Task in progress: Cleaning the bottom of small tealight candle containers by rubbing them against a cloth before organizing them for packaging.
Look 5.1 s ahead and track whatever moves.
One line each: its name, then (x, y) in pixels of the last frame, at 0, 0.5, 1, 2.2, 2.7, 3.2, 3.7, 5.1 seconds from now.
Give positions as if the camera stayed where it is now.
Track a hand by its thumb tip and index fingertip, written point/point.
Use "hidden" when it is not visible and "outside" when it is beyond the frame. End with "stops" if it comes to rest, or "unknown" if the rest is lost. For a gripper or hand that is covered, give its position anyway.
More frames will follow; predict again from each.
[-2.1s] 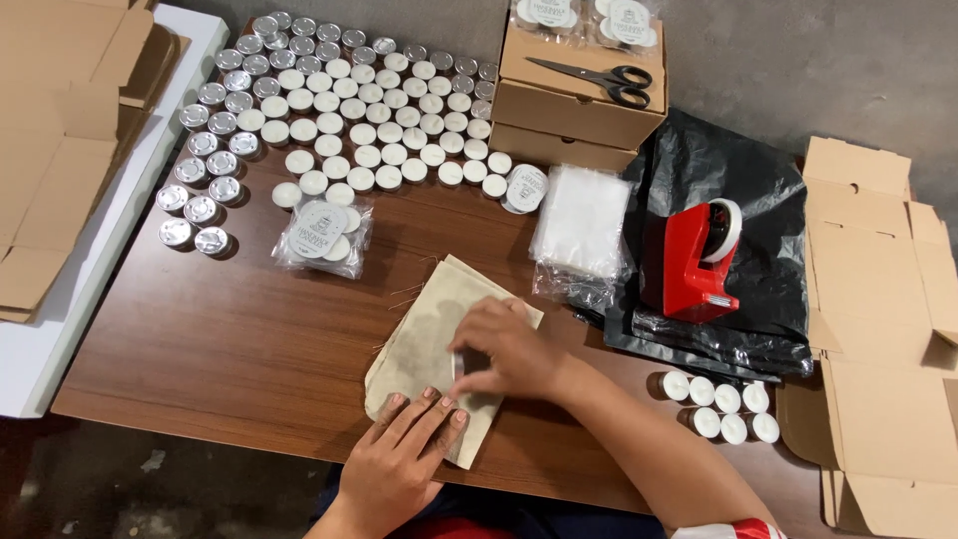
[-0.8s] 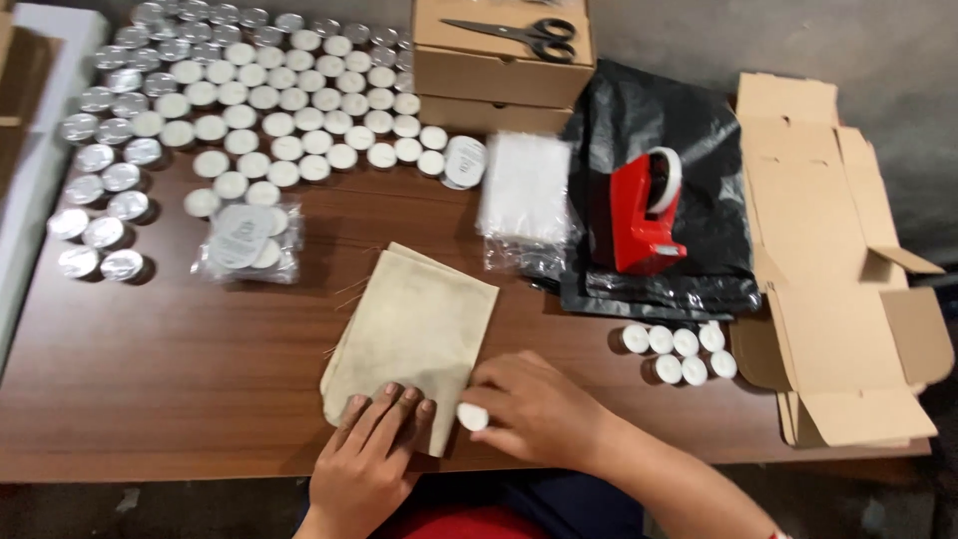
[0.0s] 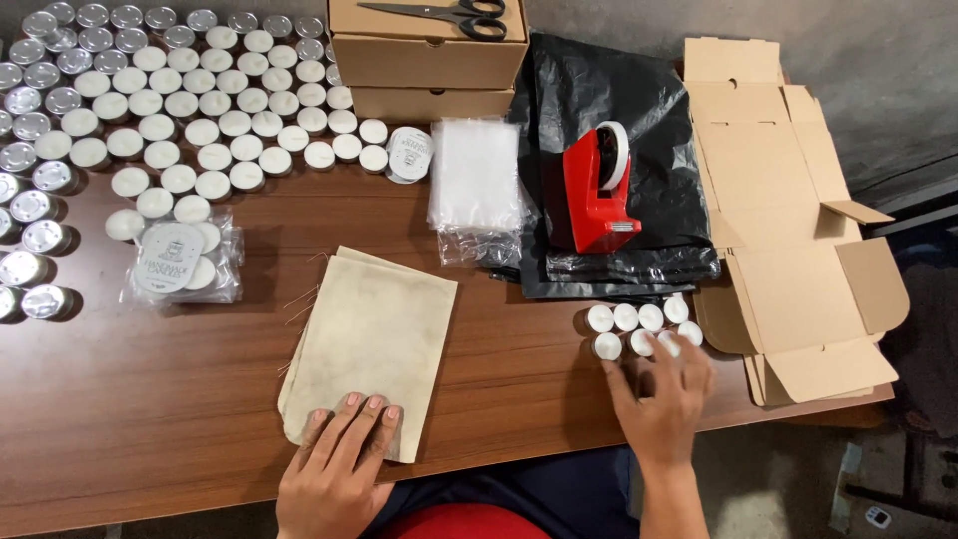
white tealight candle: (373, 157) (373, 157) (373, 157) (373, 161) (365, 300) (373, 355) (382, 325) (371, 330)
left hand: (366, 454)/(395, 411) (369, 455)/(394, 411) (421, 477)/(387, 388) (372, 435)/(333, 376) (374, 433)/(332, 375) (401, 426)/(326, 354) stops
right hand: (606, 361)/(644, 338) (610, 349)/(664, 317) (515, 410)/(535, 351) (379, 199)/(370, 159) (360, 313)/(348, 293) (376, 376)/(359, 342) (382, 342)/(370, 312) (374, 347)/(363, 313)

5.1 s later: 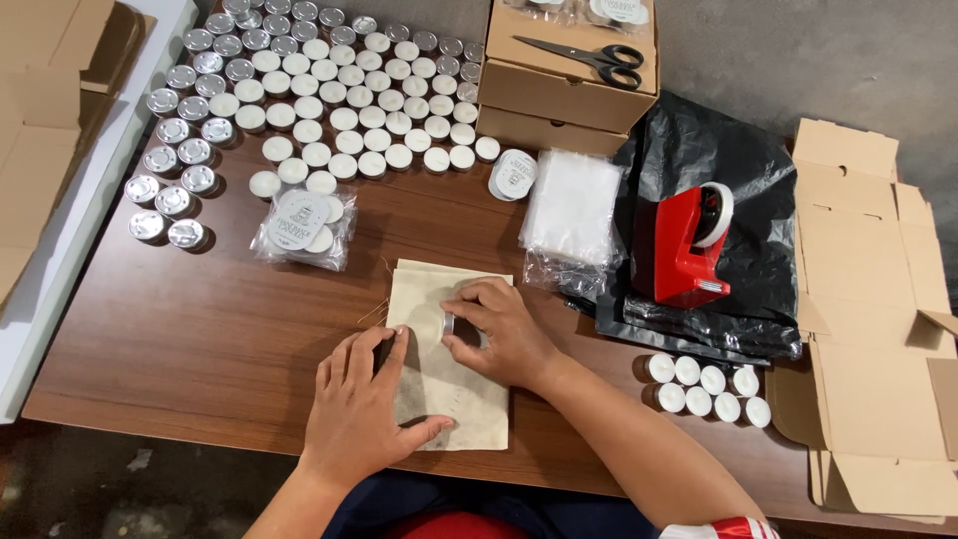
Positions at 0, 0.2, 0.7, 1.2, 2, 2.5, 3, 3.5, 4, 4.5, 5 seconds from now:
white tealight candle: (449, 325) (451, 317) (445, 337) (444, 352) (448, 331) (451, 302) (452, 306) (441, 317) (441, 340) (444, 327) (444, 319)
left hand: (452, 421)/(403, 334) (451, 421)/(403, 335) (453, 423)/(403, 333) (452, 424)/(404, 335) (445, 391)/(428, 279) (447, 390)/(428, 277) (450, 408)/(427, 275) stops
right hand: (443, 341)/(442, 307) (445, 327)/(437, 306) (441, 353)/(436, 319) (437, 372)/(434, 337) (442, 345)/(445, 319) (450, 313)/(449, 288) (450, 316)/(449, 291) (436, 328)/(432, 304) (437, 355)/(437, 329) (438, 342)/(439, 316) (436, 336)/(437, 305)

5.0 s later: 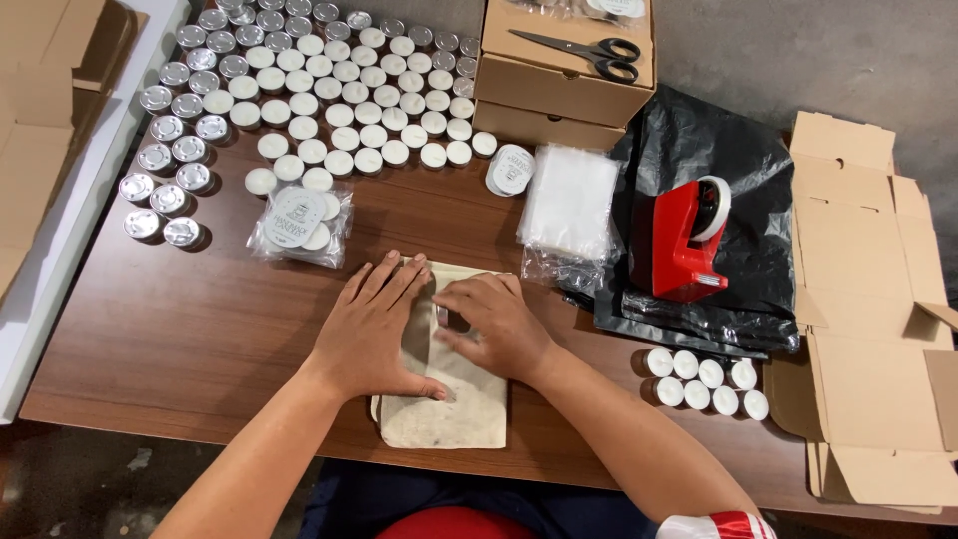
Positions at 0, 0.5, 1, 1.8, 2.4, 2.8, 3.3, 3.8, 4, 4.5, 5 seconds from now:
right hand: (435, 334)/(436, 303) (441, 319)/(435, 309) (440, 320)/(436, 298) (436, 326)/(440, 307) (440, 318)/(437, 303) (445, 333)/(445, 313) (439, 343)/(440, 320) (442, 334)/(440, 307) (446, 331)/(447, 307) (448, 317)/(449, 291) (446, 336)/(445, 306)

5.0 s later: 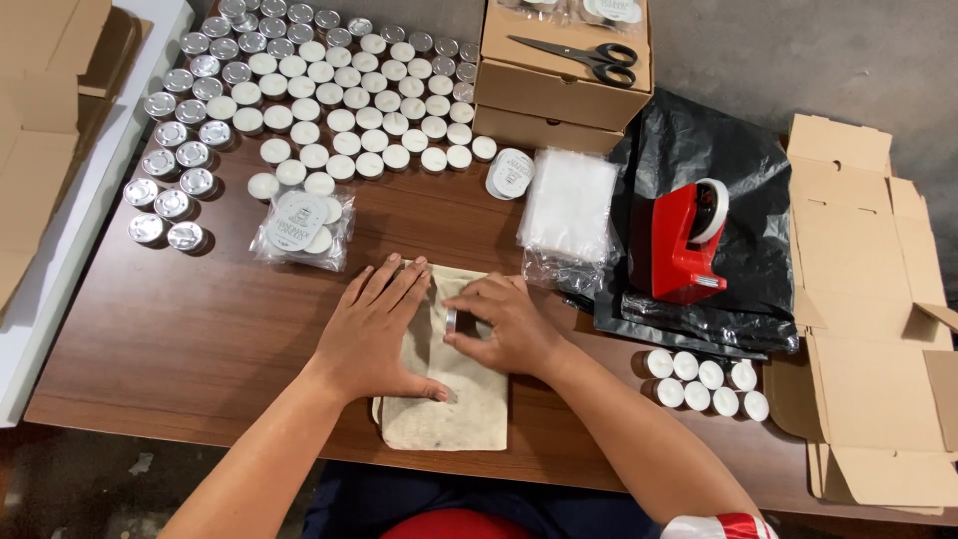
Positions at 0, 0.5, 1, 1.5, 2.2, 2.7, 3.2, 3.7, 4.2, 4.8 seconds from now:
white tealight candle: (452, 320) (444, 354) (446, 352) (486, 310) (512, 393) (753, 442) (752, 429) stops
white tealight candle: (458, 156) (458, 156) (458, 156) (458, 156) (458, 156) (458, 156) (458, 156) (458, 156) (456, 158) (448, 357)
right hand: (447, 338)/(446, 309) (443, 372)/(445, 346) (443, 367)/(444, 341) (509, 303)/(475, 294) (505, 409)/(490, 378) (738, 445)/(756, 436) (728, 431)/(752, 427) (579, 373)/(585, 340) (460, 191)/(451, 157) (438, 376)/(435, 347)

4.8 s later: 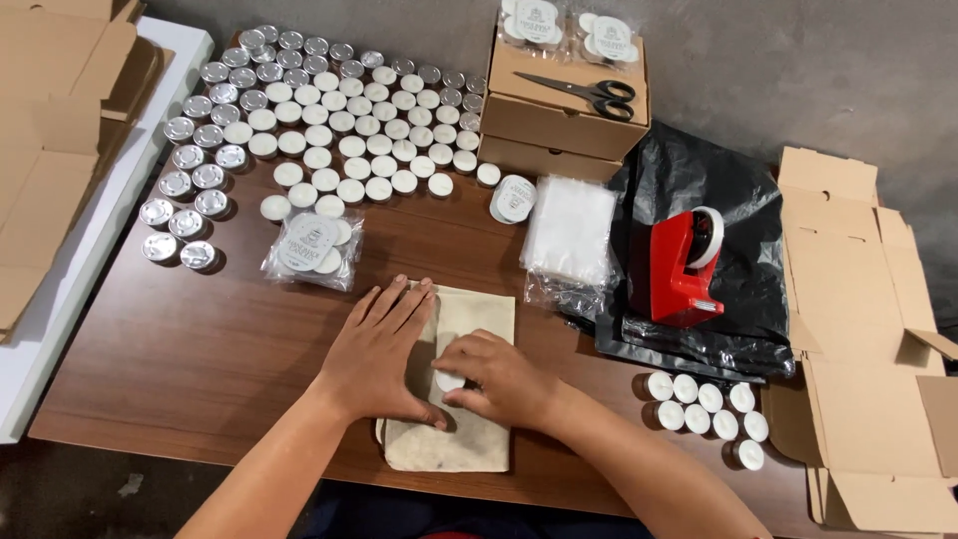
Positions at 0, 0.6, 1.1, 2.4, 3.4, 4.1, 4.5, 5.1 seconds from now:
white tealight candle: (449, 379) (440, 385) (455, 337) (450, 352) (455, 336) (453, 339) (459, 334) (459, 333)
right hand: (439, 397)/(436, 369) (432, 400)/(429, 374) (446, 350)/(441, 324) (443, 366)/(447, 338) (449, 335)/(442, 325) (446, 349)/(444, 325) (458, 329)/(447, 322) (455, 325)/(447, 318)

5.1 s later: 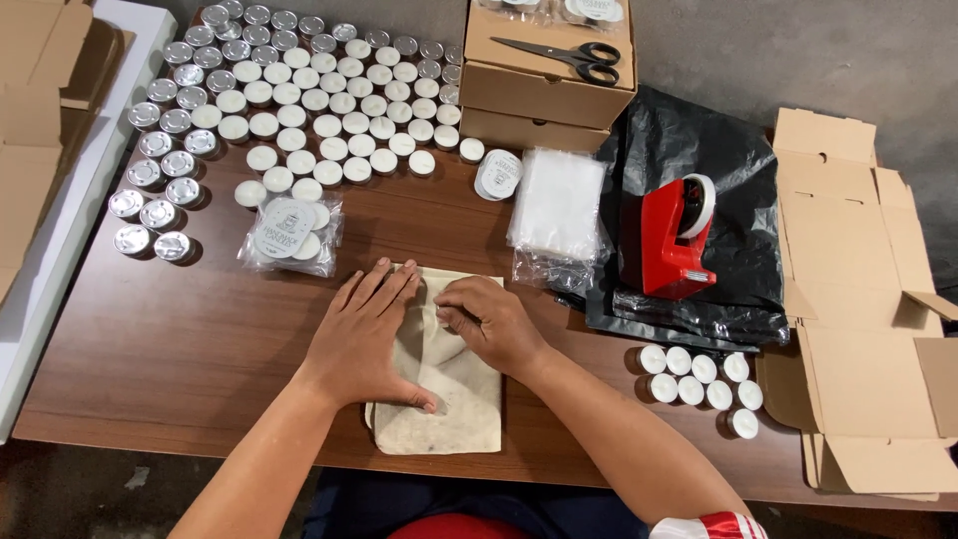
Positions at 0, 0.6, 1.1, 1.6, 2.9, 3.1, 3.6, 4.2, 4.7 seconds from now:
white tealight candle: (445, 314) (444, 316) (447, 314) (440, 338) (441, 327) (442, 318) (447, 316) (451, 316) (441, 333)
right hand: (442, 307)/(433, 300) (442, 313)/(435, 307) (442, 320)/(436, 295) (431, 351)/(432, 328) (435, 331)/(429, 310) (435, 323)/(434, 308) (439, 322)/(430, 301) (439, 325)/(445, 296) (426, 350)/(441, 321)

